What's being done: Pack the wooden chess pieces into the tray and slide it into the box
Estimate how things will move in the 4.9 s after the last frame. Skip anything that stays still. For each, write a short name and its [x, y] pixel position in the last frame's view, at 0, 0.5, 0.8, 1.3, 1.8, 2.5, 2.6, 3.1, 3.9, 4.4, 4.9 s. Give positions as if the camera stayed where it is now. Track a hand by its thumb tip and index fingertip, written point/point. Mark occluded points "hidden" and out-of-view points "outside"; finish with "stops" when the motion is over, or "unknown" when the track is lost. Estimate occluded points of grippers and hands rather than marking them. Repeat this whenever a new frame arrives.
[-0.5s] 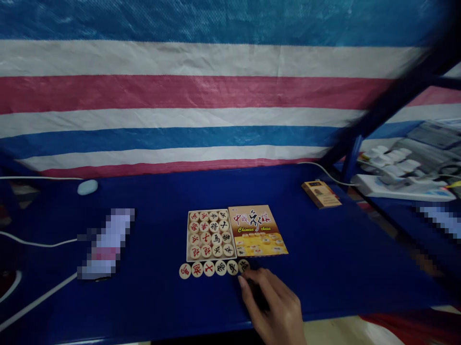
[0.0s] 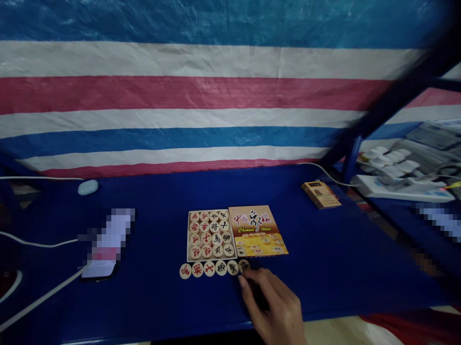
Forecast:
wooden chess piece, red advisor: [205, 239] [205, 239] [206, 238] [205, 252] [207, 285] stops
wooden chess piece, black horse: [216, 239] [216, 239] [217, 239] [224, 252] [222, 285] stops
wooden chess piece, red elephant: [194, 227] [194, 227] [194, 227] [194, 227] [194, 227] [194, 227] [194, 227] [194, 228] [190, 277] [195, 287] [195, 287]
wooden chess piece, black advisor: [224, 225] [224, 225] [224, 225] [224, 225] [224, 225] [224, 225] [224, 225] [224, 225] [237, 266] [234, 284] [233, 284]
right hand: [247, 282]/[244, 280] [244, 262]/[239, 253] [222, 244]/[219, 237] [229, 262]/[227, 252] [231, 298]/[221, 288] [256, 283]/[253, 272] [255, 283]/[251, 272] [241, 247]/[237, 236] [244, 276]/[242, 268] [243, 297]/[242, 287] [243, 277]/[238, 271]

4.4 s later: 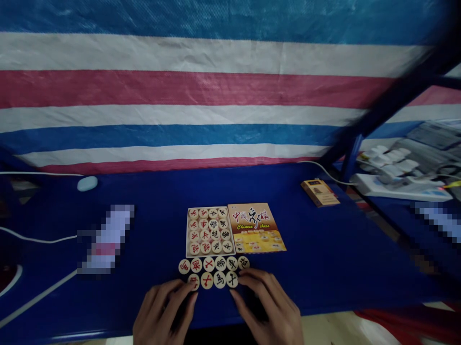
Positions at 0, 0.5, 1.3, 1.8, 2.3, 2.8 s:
wooden chess piece, red chariot: [203, 223] [203, 223] [201, 229] [174, 291] [181, 284] [181, 283]
wooden chess piece, black general: [213, 223] [213, 223] [219, 230] [250, 284] [244, 280] [244, 279]
left hand: [187, 293]/[194, 282] [180, 271]/[185, 263] [197, 240]/[199, 230] [171, 300]/[173, 289] [175, 297]/[183, 283] [166, 267]/[172, 255]
right hand: [241, 292]/[240, 283] [241, 273]/[237, 266] [225, 240]/[221, 230] [257, 296]/[255, 285] [253, 293]/[249, 283] [256, 266]/[252, 258]

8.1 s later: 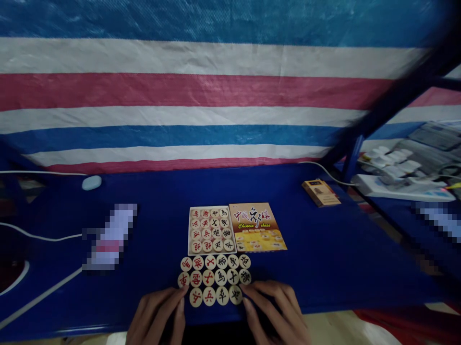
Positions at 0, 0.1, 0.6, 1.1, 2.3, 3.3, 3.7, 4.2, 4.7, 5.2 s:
wooden chess piece, red soldier: [206, 234] [206, 234] [206, 234] [206, 234] [206, 230] [204, 222] [204, 222] [205, 224] [207, 236] [208, 257]
wooden chess piece, black cannon: [216, 233] [216, 233] [216, 233] [216, 233] [216, 229] [215, 225] [214, 222] [216, 226] [220, 237] [221, 256]
left hand: [176, 297]/[188, 290] [175, 284]/[185, 274] [204, 220]/[203, 221] [207, 239]/[202, 230] [206, 234]/[202, 230] [203, 226]/[204, 218] [202, 227]/[204, 218] [202, 228]/[205, 219] [204, 242]/[209, 227] [205, 264]/[207, 251]
right hand: [252, 301]/[243, 288] [250, 286]/[242, 275] [218, 215]/[219, 217] [220, 233]/[223, 232] [219, 233]/[221, 229] [219, 229]/[219, 227] [221, 225]/[213, 216] [218, 231]/[216, 220] [223, 246]/[216, 230] [224, 265]/[221, 247]

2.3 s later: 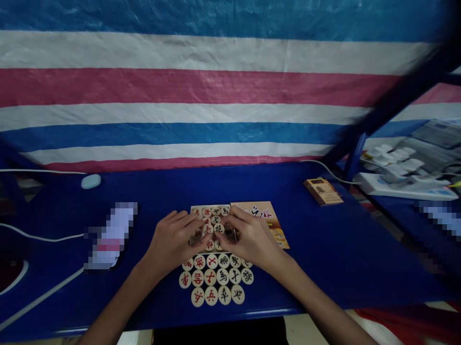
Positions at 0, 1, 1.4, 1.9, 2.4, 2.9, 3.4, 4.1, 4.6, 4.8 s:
wooden chess piece, red soldier: [207, 229] [206, 221] [206, 221] [207, 223] [209, 235] [210, 257] [206, 251] [206, 250] [204, 245] [203, 244]
wooden chess piece, black cannon: [218, 228] [217, 224] [216, 221] [218, 225] [222, 236] [224, 255] [219, 251] [220, 249] [223, 243] [227, 240]
left hand: [208, 233]/[204, 229] [204, 225]/[206, 216] [204, 226]/[206, 217] [204, 227]/[206, 218] [206, 242]/[212, 226] [208, 263]/[210, 250] [204, 258]/[206, 245] [203, 256]/[205, 244] [201, 252]/[202, 236] [200, 250]/[202, 236]
right hand: [221, 232]/[223, 228] [221, 228]/[221, 226] [223, 224]/[215, 215] [220, 229]/[218, 219] [226, 245]/[219, 229] [227, 264]/[224, 246] [224, 261]/[218, 244] [224, 259]/[220, 242] [227, 254]/[227, 234] [230, 250]/[228, 233]

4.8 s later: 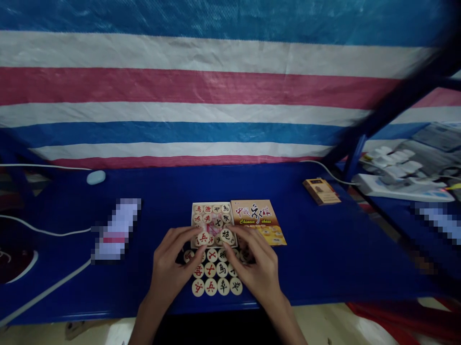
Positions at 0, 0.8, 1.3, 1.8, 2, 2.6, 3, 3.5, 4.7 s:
wooden chess piece, red soldier: [204, 238] [211, 254] stops
wooden chess piece, black cannon: [227, 235] [224, 255] stops
wooden chess piece, red chariot: hidden hidden [207, 219] [206, 218] [208, 218] [199, 238] [208, 257] [209, 262] [199, 256]
wooden chess piece, black advisor: [218, 222] [218, 222] [218, 222] [218, 223] [218, 223] [232, 237] [227, 258] [222, 265] [234, 255]
left hand: [201, 244]/[204, 230] [207, 262]/[214, 244] [195, 228]/[199, 223] [207, 221]/[205, 215] [208, 221]/[205, 217] [196, 245]/[198, 233] [202, 264]/[204, 253] [207, 271]/[208, 257] [192, 266]/[197, 252]
right hand: [230, 244]/[228, 229] [229, 265]/[224, 250] [236, 238]/[229, 232] [221, 227]/[219, 220] [219, 227]/[218, 219] [237, 244]/[234, 228] [233, 266]/[230, 250] [225, 276]/[225, 260] [245, 269]/[240, 254]

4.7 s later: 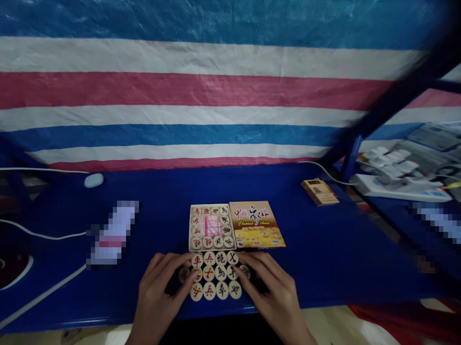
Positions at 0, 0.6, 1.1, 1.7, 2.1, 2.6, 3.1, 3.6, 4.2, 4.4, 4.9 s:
wooden chess piece, red elephant: [206, 210] [206, 210] [205, 210] [205, 217] [209, 241] [207, 260] [204, 262] [183, 261] stops
wooden chess piece, black soldier: [215, 210] [215, 210] [215, 210] [215, 217] [222, 239] [223, 258] [220, 260] [246, 259] stops
left hand: [189, 270]/[195, 256] [197, 227]/[200, 223] [205, 216]/[204, 212] [207, 221]/[206, 213] [206, 250]/[209, 236] [204, 267]/[207, 252] [205, 271]/[202, 256] [182, 269]/[181, 254] [183, 269]/[184, 254] [176, 262]/[178, 252] [206, 238]/[205, 241]
right hand: [244, 272]/[238, 257] [233, 236]/[226, 229] [220, 217]/[216, 210] [219, 220]/[216, 212] [226, 247]/[222, 230] [226, 268]/[226, 253] [224, 271]/[222, 253] [249, 269]/[248, 252] [250, 272]/[248, 252] [255, 267]/[251, 252] [220, 240]/[219, 234]

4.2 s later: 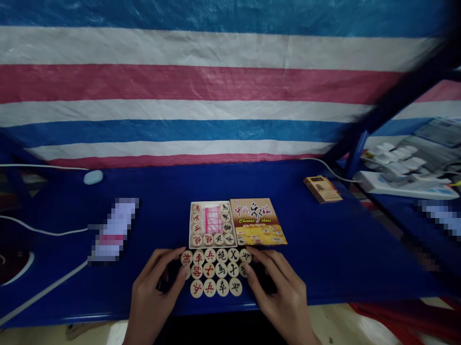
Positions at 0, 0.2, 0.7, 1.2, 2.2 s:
wooden chess piece, red cannon: [208, 240] [208, 240] [208, 239] [207, 232] [207, 227]
left hand: [184, 267]/[184, 251] [176, 260]/[178, 249] [206, 236]/[206, 239] [209, 236]/[208, 229] [207, 231]/[207, 224]
right hand: [251, 270]/[249, 250] [256, 265]/[252, 250] [220, 238]/[220, 232] [217, 241]/[216, 232] [213, 244]/[215, 233]

